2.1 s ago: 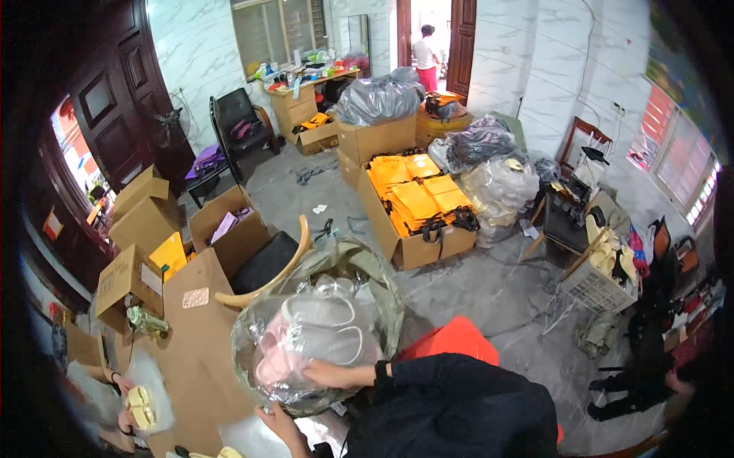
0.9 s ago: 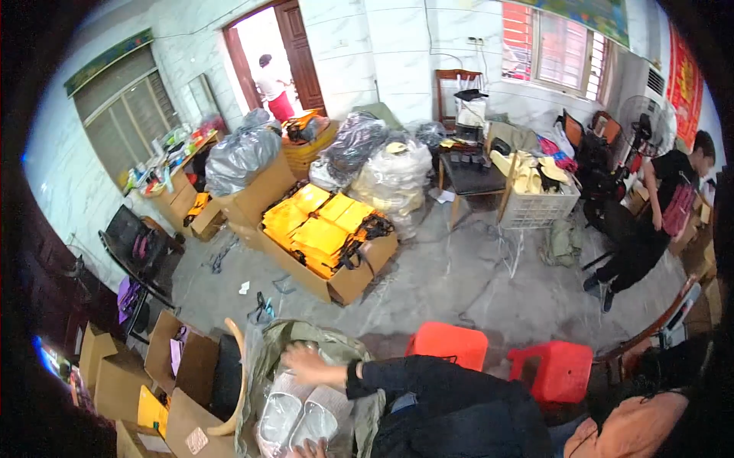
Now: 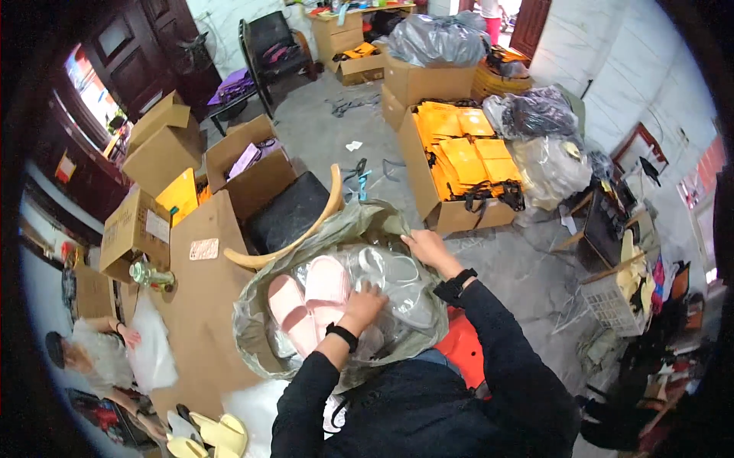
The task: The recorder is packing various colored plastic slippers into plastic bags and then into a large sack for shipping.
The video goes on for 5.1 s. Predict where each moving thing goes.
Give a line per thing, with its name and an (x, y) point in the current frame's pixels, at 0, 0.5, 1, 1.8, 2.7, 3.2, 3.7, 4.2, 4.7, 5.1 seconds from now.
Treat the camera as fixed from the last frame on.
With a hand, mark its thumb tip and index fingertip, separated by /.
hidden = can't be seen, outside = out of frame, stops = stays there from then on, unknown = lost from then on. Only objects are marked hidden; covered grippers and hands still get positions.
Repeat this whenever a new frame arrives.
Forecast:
large green woven sack: (338, 298) (332, 290) (349, 295) (341, 287) (345, 275) (345, 285) (341, 289) (290, 354) stops
bagged pair of light grey slippers: (390, 286) (385, 267) (375, 270) (382, 270) (396, 271) (406, 273) (414, 286) hidden hidden hidden
bagged pair of pink slippers: (310, 303) (310, 303) (318, 291) (331, 276) (352, 270) (360, 256) (361, 258) (358, 268) stops
red plastic stool: (461, 347) (461, 347) (461, 347) (461, 347) (461, 347) (461, 347) (461, 347) (461, 347) (467, 365) (470, 379)
left hand: (377, 305)/(382, 297) (389, 285)/(389, 272) (311, 283)/(297, 259) (239, 342)/(236, 341) (220, 316)/(229, 310) (223, 303)/(234, 301) (259, 336)/(252, 337) (299, 398)/(300, 393) (377, 418)/(384, 415) (429, 401)/(432, 396)
right hand: (403, 234)/(413, 239) (399, 225)/(409, 230) (430, 187)/(436, 190) (438, 160)/(447, 164) (425, 151)/(429, 154) (433, 166)/(434, 173) (433, 259)/(443, 244) (382, 375)/(377, 368) (314, 429)/(301, 428) (336, 431)/(316, 435)

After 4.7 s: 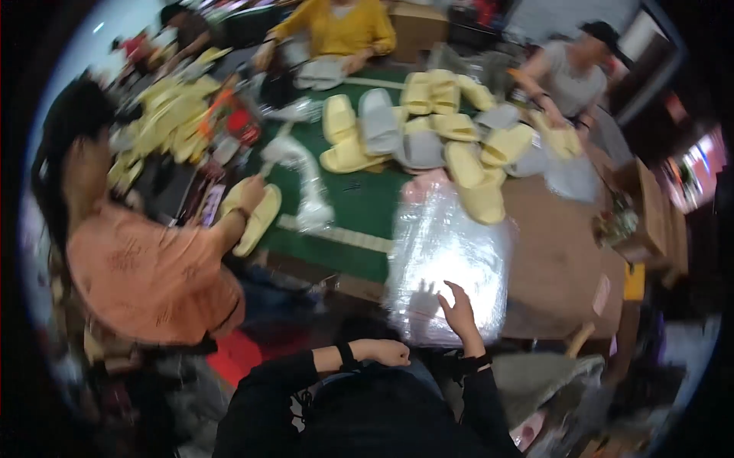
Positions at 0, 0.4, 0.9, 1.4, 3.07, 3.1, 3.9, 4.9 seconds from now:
red plastic stool: (359, 415) (337, 399) (342, 376) (342, 374) hidden hidden hidden hidden
left hand: (411, 364)/(402, 363) (356, 369)/(355, 369) (335, 350)/(336, 354) (371, 342)/(370, 348) (374, 309)/(374, 318) (374, 308)/(374, 317) (378, 284)/(377, 291) outside
right hand: (441, 297)/(448, 283) (409, 294)/(419, 271) (414, 301)/(425, 279) (405, 306)/(415, 287) (397, 310)/(408, 292) (398, 309)/(408, 292) (402, 291)/(415, 272) (410, 284)/(421, 265)

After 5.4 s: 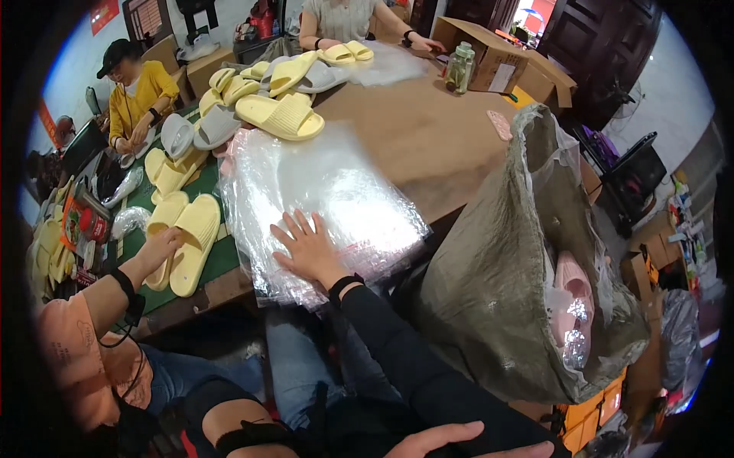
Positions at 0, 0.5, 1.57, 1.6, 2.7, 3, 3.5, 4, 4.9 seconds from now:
pair of yellow slippers: (181, 240) (181, 240) (181, 240) (181, 240) (181, 240) (181, 240) (181, 240) (181, 240) (200, 250)
right hand: (276, 254)/(274, 224) (275, 248)/(273, 220) (285, 254)/(280, 225) (284, 254)/(279, 225) (281, 253)/(277, 225) (281, 255)/(278, 226) (293, 253)/(287, 228) (302, 267)/(293, 242) (296, 269)/(288, 243)

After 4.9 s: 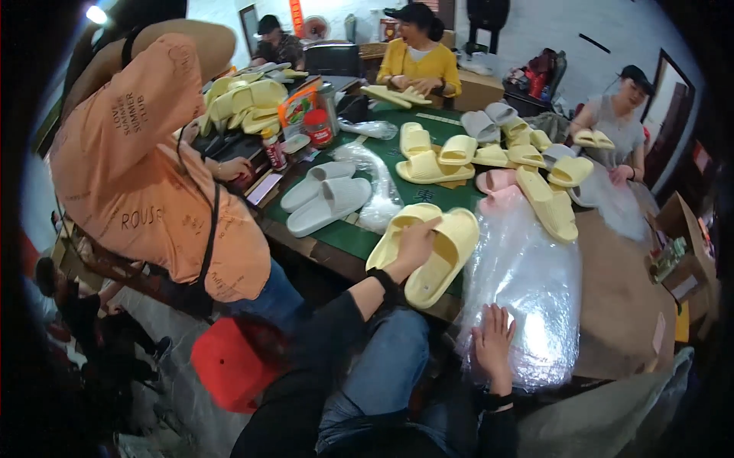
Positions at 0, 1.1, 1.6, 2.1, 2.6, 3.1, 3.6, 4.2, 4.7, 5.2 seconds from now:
pair of yellow slippers: (424, 252) (548, 285) (547, 281) (545, 292) (547, 295) (520, 341) (502, 346) (490, 358) (508, 366) (513, 374)
left hand: (430, 235)/(439, 220) (510, 313)/(514, 290) (496, 346)/(508, 326) (490, 360)/(506, 326) (491, 357)/(504, 328) (493, 335)/(500, 315) (486, 334)/(492, 320) (488, 334)/(497, 324) (490, 326)/(495, 319) (496, 320)/(498, 315)
right hand: (476, 330)/(487, 308) (472, 332)/(483, 310) (541, 303)/(549, 287) (534, 309)/(543, 297) (539, 295)/(546, 291) (516, 370)/(530, 341) (500, 377)/(506, 341) (494, 390)/(493, 359) (510, 407)/(507, 375) (512, 408)/(507, 385)

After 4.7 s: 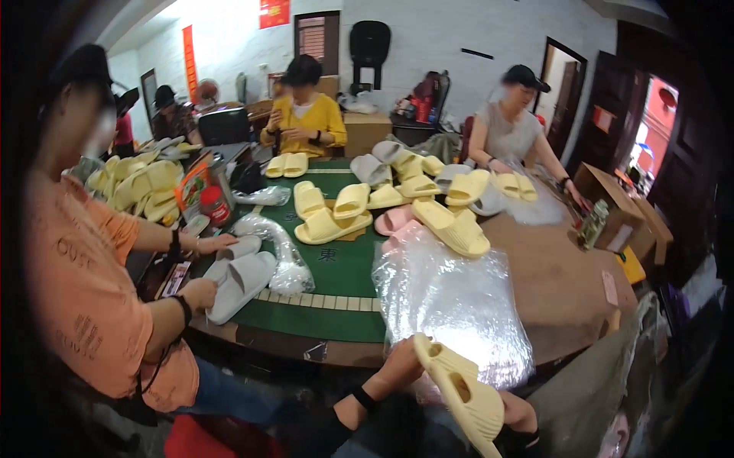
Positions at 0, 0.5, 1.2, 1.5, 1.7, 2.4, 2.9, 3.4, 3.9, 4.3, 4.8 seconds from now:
pair of yellow slippers: (461, 389) (468, 395) (479, 376) (475, 352) (467, 326) (457, 318) (459, 317) (453, 310) (448, 311) (449, 301) (459, 303)
left hand: (430, 358)/(433, 350) (433, 351)/(434, 346) (446, 349)/(444, 347) (470, 378)/(471, 374) (467, 385)/(468, 382) (436, 373)/(446, 346) (431, 352)/(437, 332) (428, 353)/(426, 327) (415, 351)/(411, 329) (430, 356)/(430, 333) (412, 359)/(411, 335)
right hand: (481, 421)/(465, 396) (483, 422)/(469, 404) (480, 392)/(478, 376) (462, 377)/(466, 364) (459, 361)/(463, 346) (441, 346)/(457, 323) (462, 360)/(484, 327) (465, 358)/(474, 331) (441, 372)/(457, 344) (439, 360)/(443, 340) (469, 349)/(489, 333)

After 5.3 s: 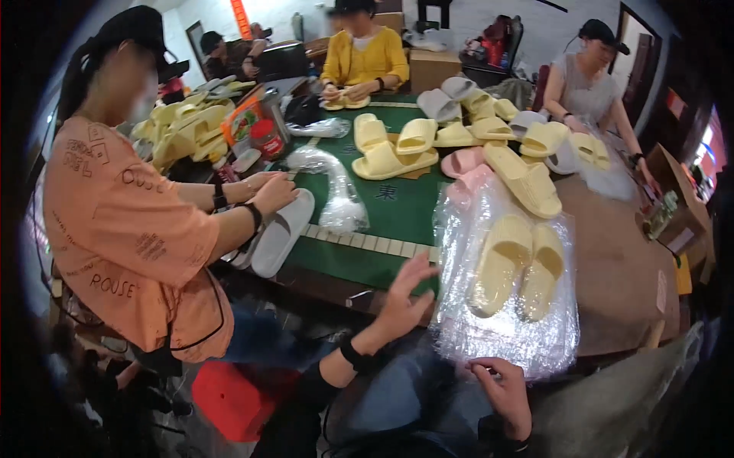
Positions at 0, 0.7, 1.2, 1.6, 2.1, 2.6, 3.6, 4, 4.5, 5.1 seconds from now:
left hand: (430, 298)/(439, 269) (319, 175)/(286, 151) (294, 171)/(262, 160) (295, 183)/(282, 176) (292, 173)/(279, 169) (283, 171)/(258, 163) (272, 168)/(250, 158) (267, 173)/(244, 163) (270, 175)/(247, 167) (279, 176)/(253, 168)
right hand: (477, 367)/(479, 359) (484, 315)/(501, 288) (481, 317)/(496, 297) stops

